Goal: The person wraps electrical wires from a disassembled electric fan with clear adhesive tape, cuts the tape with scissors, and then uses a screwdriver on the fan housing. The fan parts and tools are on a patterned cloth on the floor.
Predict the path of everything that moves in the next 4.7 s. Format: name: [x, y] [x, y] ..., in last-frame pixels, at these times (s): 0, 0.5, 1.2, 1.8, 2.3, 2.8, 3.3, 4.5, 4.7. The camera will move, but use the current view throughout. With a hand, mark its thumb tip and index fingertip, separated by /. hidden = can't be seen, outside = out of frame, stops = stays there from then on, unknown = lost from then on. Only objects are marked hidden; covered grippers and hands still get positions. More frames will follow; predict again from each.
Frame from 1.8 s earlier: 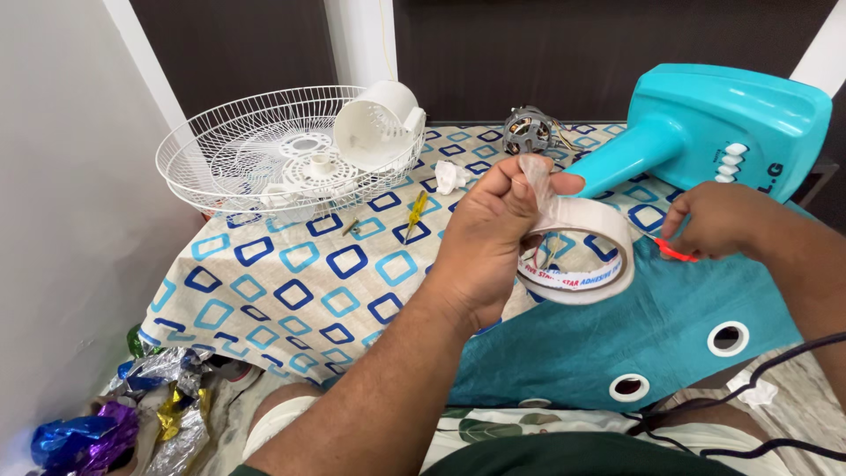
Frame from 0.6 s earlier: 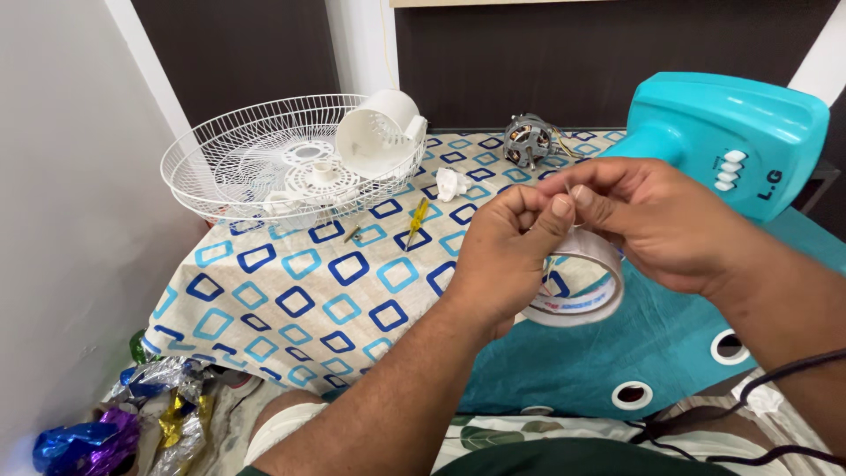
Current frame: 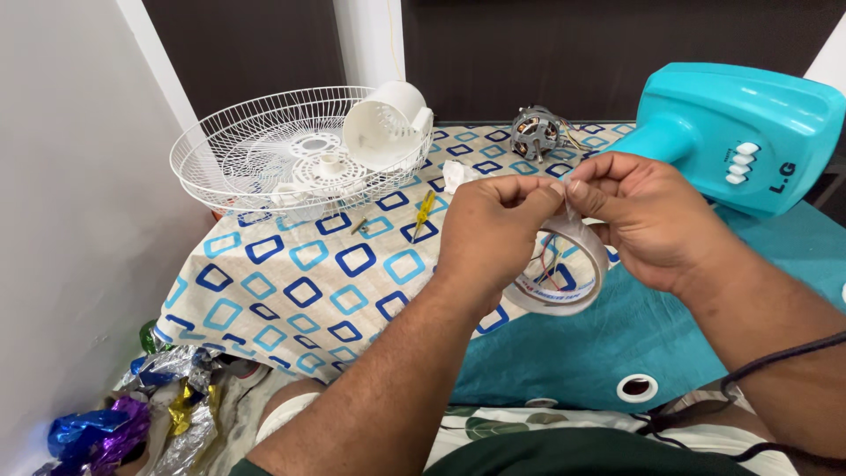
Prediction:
clear adhesive tape roll: [555, 264] [564, 263] [565, 277] [578, 269] stops
left hand: [559, 188]/[566, 194] [560, 196]/[563, 209] [560, 209]/[550, 228] [559, 197]/[571, 206] [564, 199]/[571, 204] [563, 197]/[575, 202] [565, 205]/[569, 215] [564, 199]/[575, 201] [564, 200]/[577, 200]
right hand: [578, 182]/[572, 182] [576, 190]/[565, 190] [567, 204]/[559, 197] [589, 184]/[574, 185] [581, 191]/[572, 188] [585, 189]/[575, 186] [576, 195]/[568, 188] [584, 184]/[573, 186] [587, 183]/[573, 184]

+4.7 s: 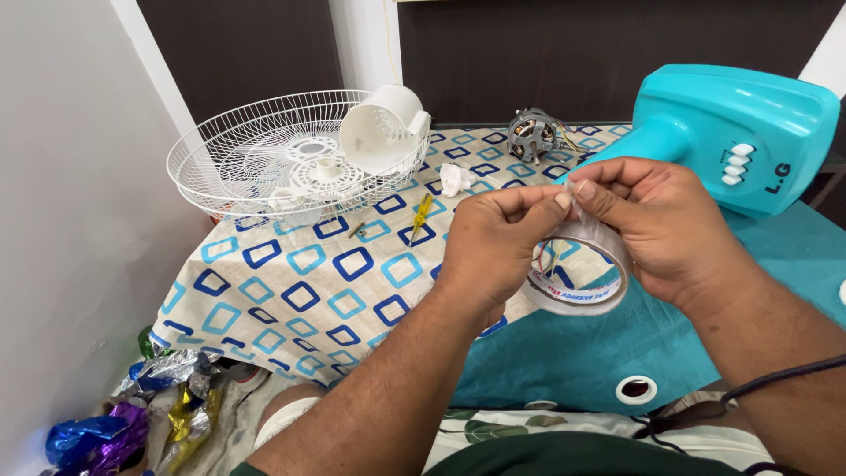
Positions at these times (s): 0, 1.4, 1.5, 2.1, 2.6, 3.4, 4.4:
clear adhesive tape roll: [575, 267] [567, 261] [570, 260] [572, 261] [577, 243] [574, 246] [569, 259]
left hand: [562, 201]/[575, 201] [556, 197]/[563, 193] [556, 198]/[562, 193] [549, 202]/[556, 199] [555, 197]/[558, 193] [559, 197]/[565, 195] [552, 204]/[558, 196]
right hand: [584, 183]/[571, 184] [576, 191]/[564, 184] [577, 193]/[561, 186] [567, 198]/[558, 190] [584, 184]/[581, 174] [577, 194]/[576, 178] [579, 188]/[569, 185]

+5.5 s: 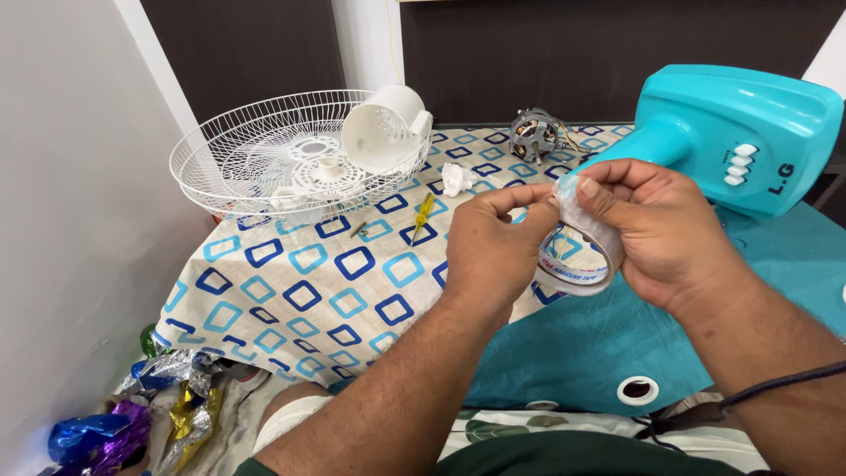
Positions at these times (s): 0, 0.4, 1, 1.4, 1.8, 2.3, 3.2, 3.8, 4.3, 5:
left hand: [557, 205]/[558, 194] [554, 192]/[562, 197] [555, 196]/[565, 199] [558, 197]/[570, 204] [560, 195]/[569, 196] [556, 198]/[567, 199] [556, 200]/[561, 199] [552, 196]/[558, 204] [556, 200]/[563, 204] [560, 203]/[569, 215]

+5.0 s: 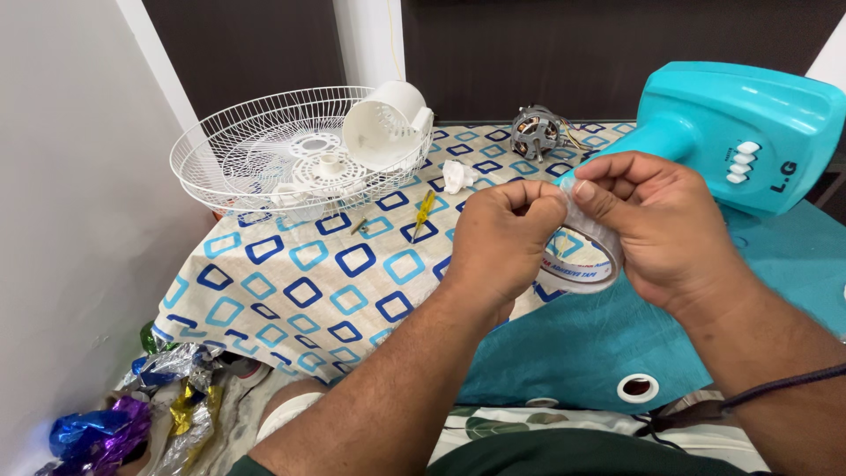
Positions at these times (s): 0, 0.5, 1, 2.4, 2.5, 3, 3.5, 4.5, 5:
clear adhesive tape roll: [576, 251] [572, 256] [553, 247] [547, 239] [546, 240] [548, 256] [538, 239] [542, 234] [551, 255]
thin colored fan wires: [553, 245] [553, 254] [554, 258] hidden hidden [545, 255] [547, 262] [549, 275] [550, 263]
left hand: [562, 200]/[571, 212] [562, 192]/[572, 197] [576, 199]/[566, 185] [572, 215]/[565, 204] [570, 215]/[566, 202] [560, 202]/[554, 203] [559, 205]/[542, 202] [572, 223]/[562, 211] [572, 223]/[562, 213]
right hand: [582, 186]/[580, 174] [590, 176]/[584, 173] [583, 177]/[568, 185] [576, 193]/[569, 209] [578, 193]/[570, 207] [574, 197]/[558, 190] [581, 198]/[558, 198] [584, 204]/[575, 215] [582, 201]/[574, 214]

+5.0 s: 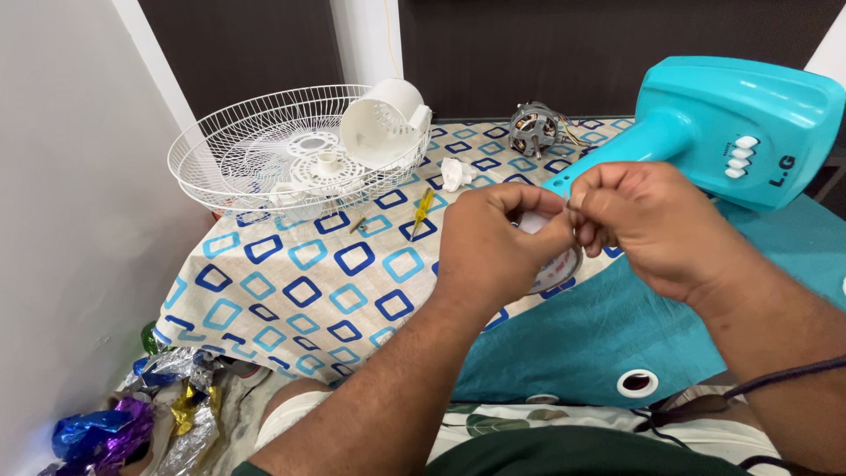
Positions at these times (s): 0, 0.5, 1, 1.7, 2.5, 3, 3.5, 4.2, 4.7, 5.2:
clear adhesive tape roll: [549, 253] [560, 254] [571, 242] [564, 254] [566, 257] [570, 253] stops
thin colored fan wires: [547, 261] [549, 249] [551, 241] [548, 246] [549, 247] [549, 241] [553, 250] [548, 247] [550, 246] hidden
left hand: [568, 220]/[558, 211] [558, 192]/[567, 190] [553, 200]/[558, 202] [547, 197]/[553, 186] [562, 203]/[560, 203] [559, 199]/[562, 196] [566, 202]/[551, 204] [551, 201]/[513, 162] [561, 200]/[514, 161] [559, 211]/[499, 162]
right hand: [579, 198]/[571, 211] [580, 177]/[563, 185] [579, 186]/[568, 183] [576, 185]/[559, 183] [571, 191]/[559, 192] [572, 193]/[559, 191] [565, 199]/[554, 196] [582, 186]/[569, 187] [576, 191]/[565, 189] [561, 203]/[556, 198]

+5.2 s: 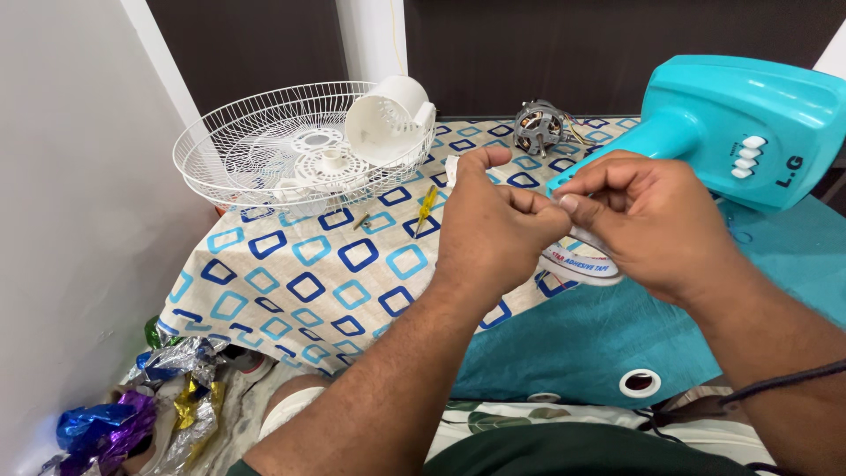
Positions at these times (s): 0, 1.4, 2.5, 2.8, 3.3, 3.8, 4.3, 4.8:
clear adhesive tape roll: [579, 254] [573, 251] [573, 250] [572, 250] [560, 271] [562, 272] [565, 266] [567, 259]
left hand: [564, 210]/[504, 160] [550, 198]/[512, 161] [546, 203]/[494, 157] [554, 202]/[503, 161] [551, 209]/[507, 169] [559, 197]/[514, 163] [551, 198]/[509, 162] [552, 201]/[509, 164]
right hand: [566, 202]/[561, 197] [581, 192]/[565, 188] [581, 193]/[566, 187] [575, 195]/[563, 189] [579, 201]/[560, 203] [584, 194]/[561, 201] [583, 190]/[564, 196] [588, 188]/[569, 187]

